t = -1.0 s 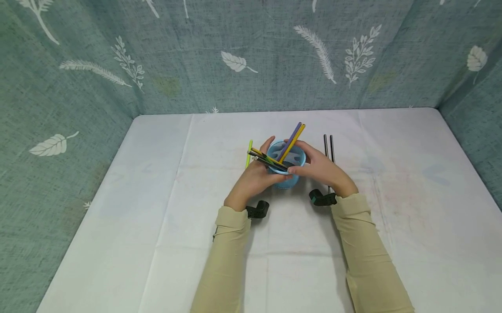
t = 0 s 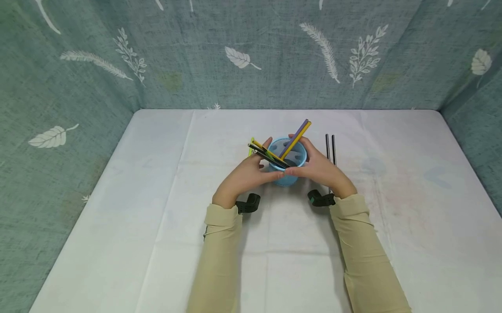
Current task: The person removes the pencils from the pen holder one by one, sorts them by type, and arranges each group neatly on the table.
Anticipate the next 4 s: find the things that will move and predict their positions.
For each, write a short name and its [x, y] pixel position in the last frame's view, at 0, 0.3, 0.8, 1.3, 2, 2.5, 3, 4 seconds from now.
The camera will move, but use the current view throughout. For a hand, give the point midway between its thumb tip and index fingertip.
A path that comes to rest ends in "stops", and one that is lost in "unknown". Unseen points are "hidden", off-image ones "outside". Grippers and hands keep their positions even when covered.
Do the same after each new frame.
yellow pencil with blue end: [270, 154] [270, 154] [270, 154] [270, 155] [268, 153] [259, 145] [242, 133] [241, 136]
left hand: [268, 155] [269, 153] [265, 157] [262, 157] [257, 151] [251, 144] [238, 130] [233, 128]

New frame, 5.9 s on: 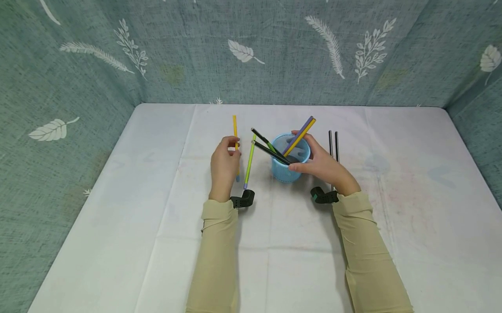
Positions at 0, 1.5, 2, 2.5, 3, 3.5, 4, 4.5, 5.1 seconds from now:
yellow pencil with blue end: [236, 148] [245, 157] stops
left hand: [229, 144] [238, 149] [254, 148] [267, 151] [271, 147] [278, 150] stops
right hand: [281, 148] [282, 148] [282, 148] [283, 147] [285, 146] [287, 144] [294, 147] [304, 137] [284, 144]

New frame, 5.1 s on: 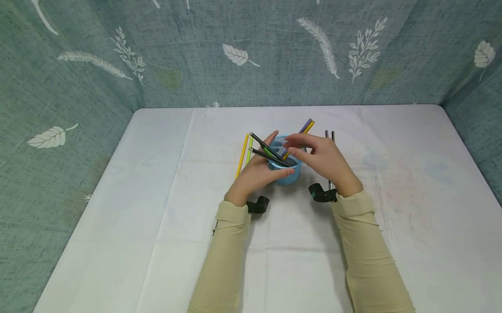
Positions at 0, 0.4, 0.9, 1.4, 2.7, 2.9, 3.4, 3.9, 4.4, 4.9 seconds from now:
black pencil: [270, 150] [270, 150] [273, 154] [280, 156] [316, 127] [321, 121] [336, 116] [346, 114] [350, 119] [349, 126]
right hand: [279, 145] [269, 151] [266, 158] [271, 159] [299, 128] [303, 124] [321, 110] [334, 108] [338, 113] [339, 122]

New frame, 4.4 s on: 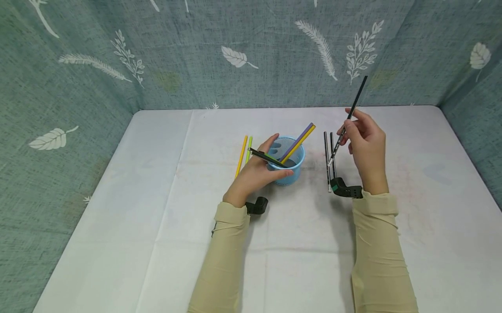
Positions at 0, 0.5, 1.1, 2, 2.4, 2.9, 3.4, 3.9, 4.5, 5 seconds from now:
black pencil: [347, 121] [347, 127] [344, 140] [343, 152] [341, 156] [341, 159] stops
right hand: [336, 115] [337, 124] [334, 132] [335, 144] [333, 149] [334, 147] [326, 140] [312, 139] [290, 146] [280, 148]

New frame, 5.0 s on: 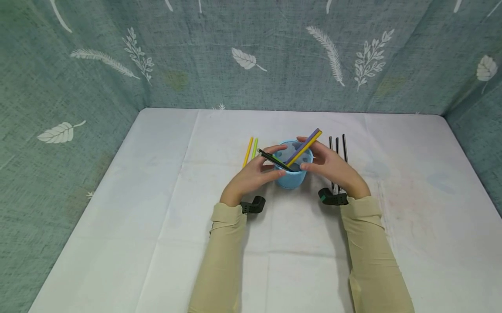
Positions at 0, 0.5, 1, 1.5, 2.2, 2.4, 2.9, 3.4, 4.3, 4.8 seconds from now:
green pencil with black tip: [279, 162] [279, 162] [279, 162] [278, 160] [270, 151] [264, 146] [257, 141] [252, 142] [261, 155] [261, 158]
left hand: [275, 159] [274, 165] [269, 162] [267, 156] [256, 145] [251, 140] [245, 133] [240, 131] [253, 143] [253, 146]

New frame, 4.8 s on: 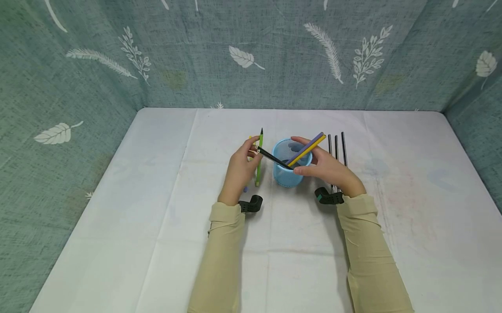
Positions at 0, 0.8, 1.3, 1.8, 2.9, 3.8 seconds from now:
left hand: [251, 145] [251, 159] [255, 162] [252, 158] [274, 155] [281, 153]
right hand: [284, 153] [284, 152] [284, 152] [284, 152] [286, 150] [304, 157]

